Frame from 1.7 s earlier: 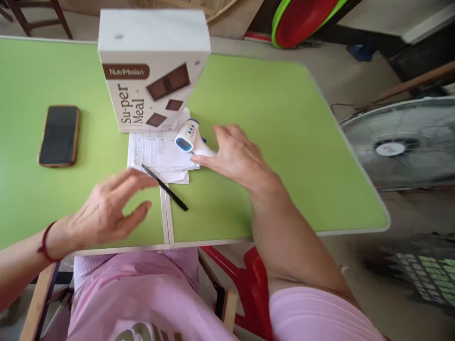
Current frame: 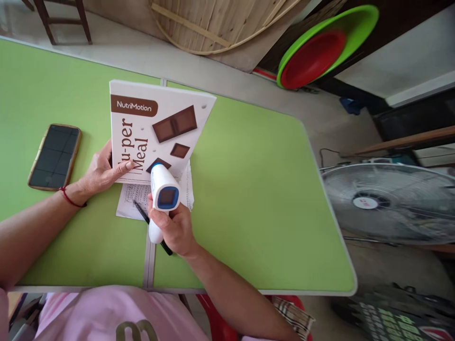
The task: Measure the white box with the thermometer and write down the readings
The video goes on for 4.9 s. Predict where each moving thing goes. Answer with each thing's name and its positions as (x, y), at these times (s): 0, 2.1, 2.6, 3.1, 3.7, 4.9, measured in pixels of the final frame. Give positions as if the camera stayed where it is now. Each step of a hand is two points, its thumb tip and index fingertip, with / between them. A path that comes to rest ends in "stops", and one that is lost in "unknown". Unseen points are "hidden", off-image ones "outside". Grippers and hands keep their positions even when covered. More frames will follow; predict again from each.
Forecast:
white NutriMotion meal box: (158, 133) (156, 121) stops
white and blue infrared thermometer: (163, 197) (200, 195) stops
black pen: (149, 223) (151, 221) (205, 221) (197, 222) stops
left hand: (136, 164)/(133, 148) (121, 172)/(105, 145) (148, 257)/(150, 204) (153, 246)/(153, 207) (154, 241)/(157, 211) (152, 240)/(156, 210)
right hand: (147, 210)/(147, 208) (154, 220)/(144, 218) (182, 201)/(168, 190) (163, 200)/(166, 202) stops

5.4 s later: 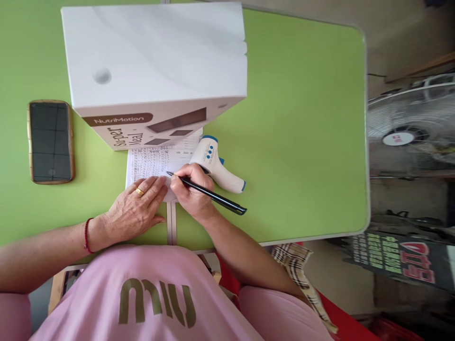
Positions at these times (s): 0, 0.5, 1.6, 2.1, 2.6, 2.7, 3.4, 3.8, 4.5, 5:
white NutriMotion meal box: (155, 78) (155, 78) (155, 78) (155, 78) (146, 91) (147, 86) (160, 101) (162, 102) (162, 97) (160, 97)
white and blue infrared thermometer: (215, 165) (215, 165) (215, 165) (215, 165) (201, 157) (201, 155) (175, 179) (172, 180) (180, 182) (218, 167)
black pen: (208, 192) (210, 192) (210, 190) (158, 206) stops
left hand: (164, 213)/(166, 187) (163, 213)/(166, 187) (162, 213)/(165, 187) (117, 152)/(87, 134) (130, 141)/(109, 108) (128, 142)/(106, 108) (141, 153)/(126, 129) (140, 154)/(128, 131) (140, 150)/(128, 123) (137, 149)/(119, 118)
right hand: (174, 175)/(177, 182) (178, 174)/(180, 180) (177, 174)/(179, 179) (154, 194)/(141, 192) (202, 168)/(207, 157) (201, 167)/(207, 161) (161, 195)/(166, 195) (157, 195)/(164, 196) (167, 196)/(169, 190) (195, 185)/(196, 178)

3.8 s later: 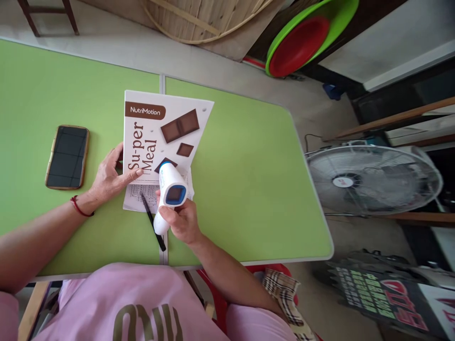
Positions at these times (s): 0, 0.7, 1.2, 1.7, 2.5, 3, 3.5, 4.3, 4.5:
white NutriMotion meal box: (165, 136) (165, 133) (164, 133) (162, 125) stops
white and blue infrared thermometer: (170, 193) (175, 192) (202, 183) (193, 177) (200, 181) stops
black pen: (152, 222) (152, 222) (152, 222) (152, 222) (198, 192) (201, 206) (195, 207) stops
left hand: (145, 171)/(136, 155) (146, 168)/(136, 149) (143, 167)/(130, 144) (138, 162)/(131, 143) (162, 221)/(175, 216) (161, 222)/(165, 208) stops
right hand: (157, 207)/(162, 210) (166, 205)/(166, 204) (188, 198)/(189, 195) (190, 189)/(196, 178) (192, 192)/(192, 177) (175, 192)/(173, 191) (169, 192)/(171, 196) stops

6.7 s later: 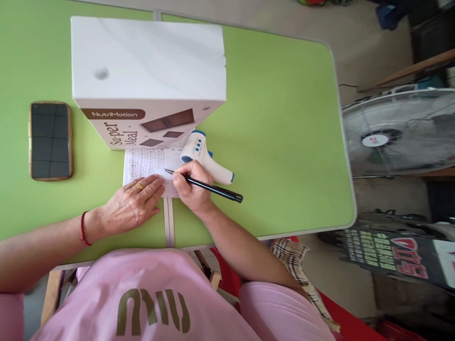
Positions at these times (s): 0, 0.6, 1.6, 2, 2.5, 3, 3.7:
white NutriMotion meal box: (149, 83) (149, 83) (143, 97) (141, 102) (150, 111) (151, 110) (150, 108)
white and blue infrared thermometer: (204, 157) (204, 157) (194, 155) (209, 170) (171, 178) (170, 178) (167, 180)
black pen: (204, 185) (207, 186) (148, 208) stops
right hand: (176, 172)/(178, 177) (178, 171)/(180, 177) (192, 166)/(198, 147) (187, 194)/(188, 191) (161, 196)/(163, 195) (157, 197)/(160, 195) (153, 200)/(157, 190)

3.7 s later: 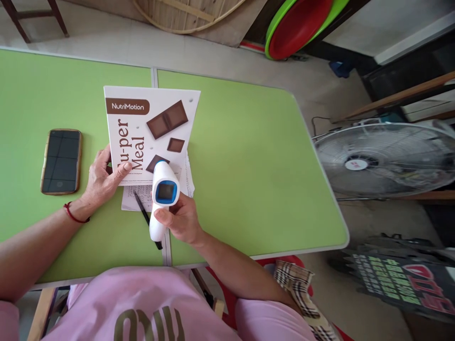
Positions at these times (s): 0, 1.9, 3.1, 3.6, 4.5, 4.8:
white NutriMotion meal box: (150, 134) (139, 124) stops
white and blue infrared thermometer: (164, 195) (194, 172) stops
black pen: (147, 220) (158, 217) (194, 200) stops
right hand: (151, 212)/(155, 205) (157, 213)/(148, 208) (166, 190)/(171, 194) stops

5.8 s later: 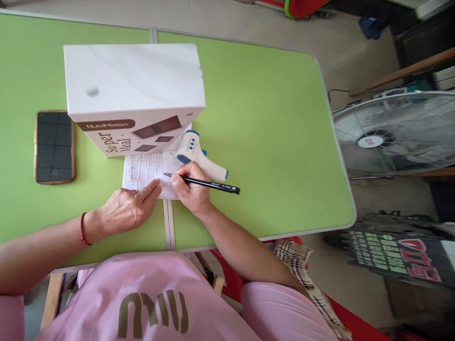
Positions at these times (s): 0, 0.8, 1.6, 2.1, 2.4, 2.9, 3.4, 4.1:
white NutriMotion meal box: (134, 99) (134, 99) (134, 99) (134, 99) (134, 99) (137, 105) (139, 115) (144, 114)
white and blue infrared thermometer: (198, 154) (198, 154) (198, 154) (198, 154) (198, 154) (190, 154) (174, 183) (161, 182)
black pen: (203, 183) (202, 182) (209, 185) (177, 185) (174, 187) (173, 186) hidden hidden
left hand: (145, 199)/(158, 187) (145, 199)/(159, 187) (145, 198)/(159, 187) (133, 187)/(120, 177) (117, 156)/(64, 117) (132, 153)/(108, 121) (122, 149)/(115, 135) (126, 150)/(119, 130)
right hand: (175, 174)/(180, 180) (174, 174)/(179, 180) (178, 172)/(180, 177) (174, 174)/(159, 168) (173, 176)/(159, 176) (189, 166)/(194, 154) (167, 203)/(166, 198) (154, 201)/(158, 198)

